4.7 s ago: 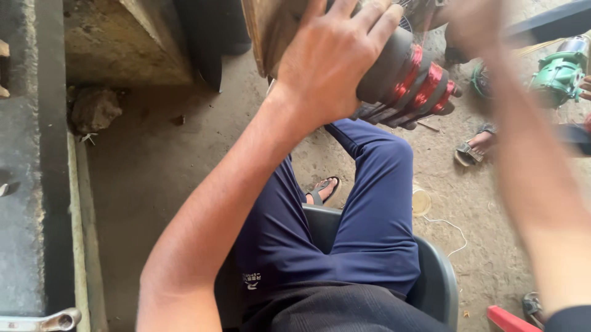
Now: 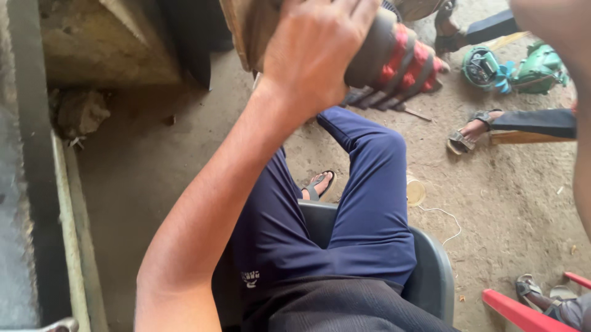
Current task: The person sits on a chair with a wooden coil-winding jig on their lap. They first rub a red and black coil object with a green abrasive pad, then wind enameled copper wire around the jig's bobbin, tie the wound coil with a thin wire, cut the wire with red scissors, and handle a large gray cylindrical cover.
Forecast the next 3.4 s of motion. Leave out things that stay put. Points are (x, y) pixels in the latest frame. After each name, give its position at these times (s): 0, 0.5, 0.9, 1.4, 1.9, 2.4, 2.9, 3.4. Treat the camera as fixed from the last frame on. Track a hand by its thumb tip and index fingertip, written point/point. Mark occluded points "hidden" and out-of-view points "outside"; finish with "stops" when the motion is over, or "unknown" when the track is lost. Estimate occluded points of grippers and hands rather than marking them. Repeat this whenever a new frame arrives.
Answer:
wooden coil-winding jig with red wire coils: (365, 55) (359, 36) (372, 66) (377, 42) (374, 52) (366, 34) (358, 26) (368, 61)
small green abrasive pad: hidden (360, 164) (363, 154) (367, 141) (436, 92) outside (319, 149) hidden
left hand: (336, 62)/(369, 2) (335, 43)/(344, 12) (343, 65)/(389, 1) (352, 48)/(370, 16) (345, 60)/outside (340, 45)/outside (333, 37)/outside (336, 66)/outside

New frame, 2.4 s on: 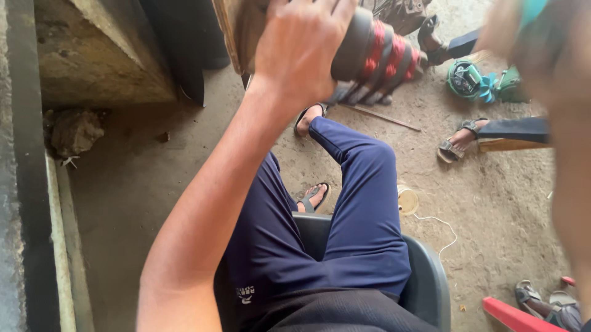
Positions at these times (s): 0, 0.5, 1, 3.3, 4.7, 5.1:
wooden coil-winding jig with red wire coils: (349, 51) (342, 44) (352, 75) (350, 76) (350, 66) (341, 58)
small green abrasive pad: (530, 13) (312, 160) hidden hidden (486, 3) (325, 120)
left hand: (325, 61)/(343, 9) (319, 54)/(330, 10) (323, 81)/(358, 17) (319, 80)/(348, 18) (322, 67)/(352, 12) (311, 60)/(336, 6)
right hand: (485, 50)/(474, 36) (325, 160)/(317, 157) unknown

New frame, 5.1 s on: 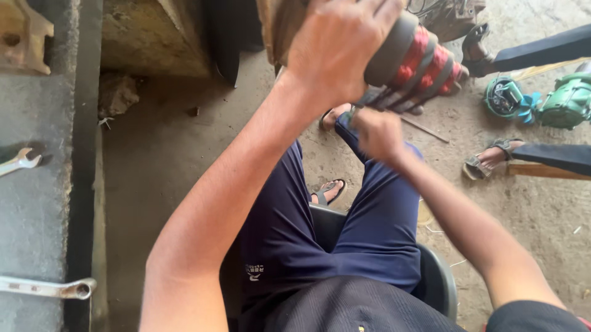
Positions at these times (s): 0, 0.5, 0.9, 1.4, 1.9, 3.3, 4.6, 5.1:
wooden coil-winding jig with red wire coils: (388, 55) (393, 67) (392, 48) (392, 82) (396, 66) (401, 38) hidden hidden
small green abrasive pad: (356, 118) (353, 142) (351, 164) (399, 126) (469, 71) (405, 136) (379, 127) (361, 135)
left hand: (356, 54)/(392, 2) (359, 67)/(408, 1) (363, 48)/(390, 11) (362, 71)/(406, 19) (367, 66)/(406, 9) (372, 42)/(393, 2) unknown
right hand: (355, 126)/(352, 124) (487, 20)/(482, 14) (370, 168)/(361, 163) (417, 66)/(412, 64) (496, 77)/(494, 70) (415, 145)/(409, 140) (388, 129)/(376, 125) (368, 131)/(363, 132)

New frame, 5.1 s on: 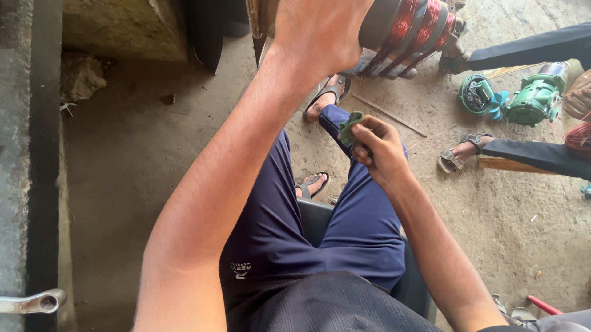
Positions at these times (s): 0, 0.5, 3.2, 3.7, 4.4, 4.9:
wooden coil-winding jig with red wire coils: hidden (381, 32) (398, 68) (393, 45) (383, 54) (392, 61)
small green abrasive pad: (349, 129) (341, 132) hidden (344, 157) (334, 115) (334, 128)
right hand: (356, 125)/(351, 126) (343, 128)/(337, 135) unknown

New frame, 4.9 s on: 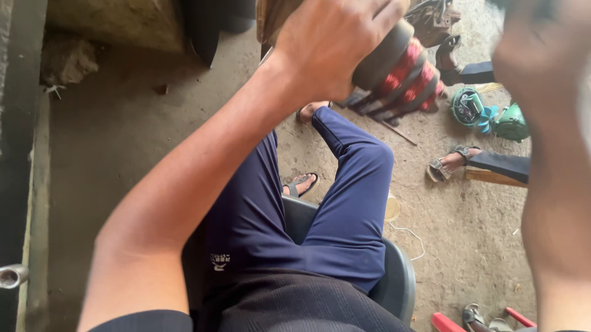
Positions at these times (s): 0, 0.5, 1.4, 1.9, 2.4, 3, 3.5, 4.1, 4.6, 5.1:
wooden coil-winding jig with red wire coils: (374, 65) (364, 34) (382, 44) (382, 77) (381, 52) (379, 76) (345, 52) (337, 39) (333, 37) (345, 5)
small green abrasive pad: (320, 129) (319, 142) (342, 130) (424, 36) (343, 119) (461, 29) (308, 126) (309, 122) (324, 105) (327, 85)
left hand: (344, 58)/outside (336, 37)/(349, 13) (347, 40)/(364, 19) (353, 62)/(397, 13) (344, 48)/(369, 14) (346, 70)/(402, 15) (328, 56)/(343, 10) (323, 32)/outside (322, 58)/outside (332, 38)/outside
right hand: (496, 26)/(493, 25) (327, 146)/(328, 146) (350, 130)/(346, 129) (435, 46)/(428, 46) (349, 122)/(348, 124) (480, 29)/(481, 39) (310, 127)/(309, 129) (312, 122)/(307, 128) (329, 102)/(317, 106) (335, 78)/(321, 83)

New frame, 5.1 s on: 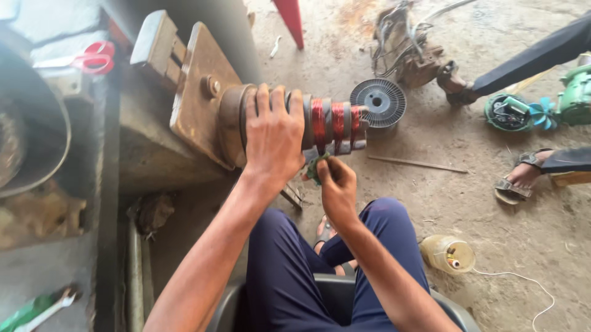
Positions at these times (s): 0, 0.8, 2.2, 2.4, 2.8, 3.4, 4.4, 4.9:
wooden coil-winding jig with red wire coils: (291, 120) (381, 175) (298, 251) (298, 249) (304, 251) (305, 249) (309, 251) (320, 250)
small green abrasive pad: (317, 169) (411, 209) (328, 314) (344, 316) (353, 320) (367, 318) (426, 303) (436, 296)
large gray rolled sheet cover: (199, 23) (199, 23) (199, 23) (199, 23) (241, 197) (156, 213) stops
left hand: (295, 141)/(295, 88) (385, 190)/(381, 132) (296, 259)/(263, 234) (303, 263)/(263, 230) (257, 230)/(266, 216) (303, 219)/(313, 213) (297, 227)/(309, 217) (297, 231)/(305, 224)
right hand: (320, 161)/(312, 168) (417, 207)/(413, 206) (335, 323)/(331, 320) (350, 324)/(347, 322) (362, 329)/(357, 325) (376, 327)/(371, 321) (428, 301)/(416, 299) (451, 295)/(447, 285)

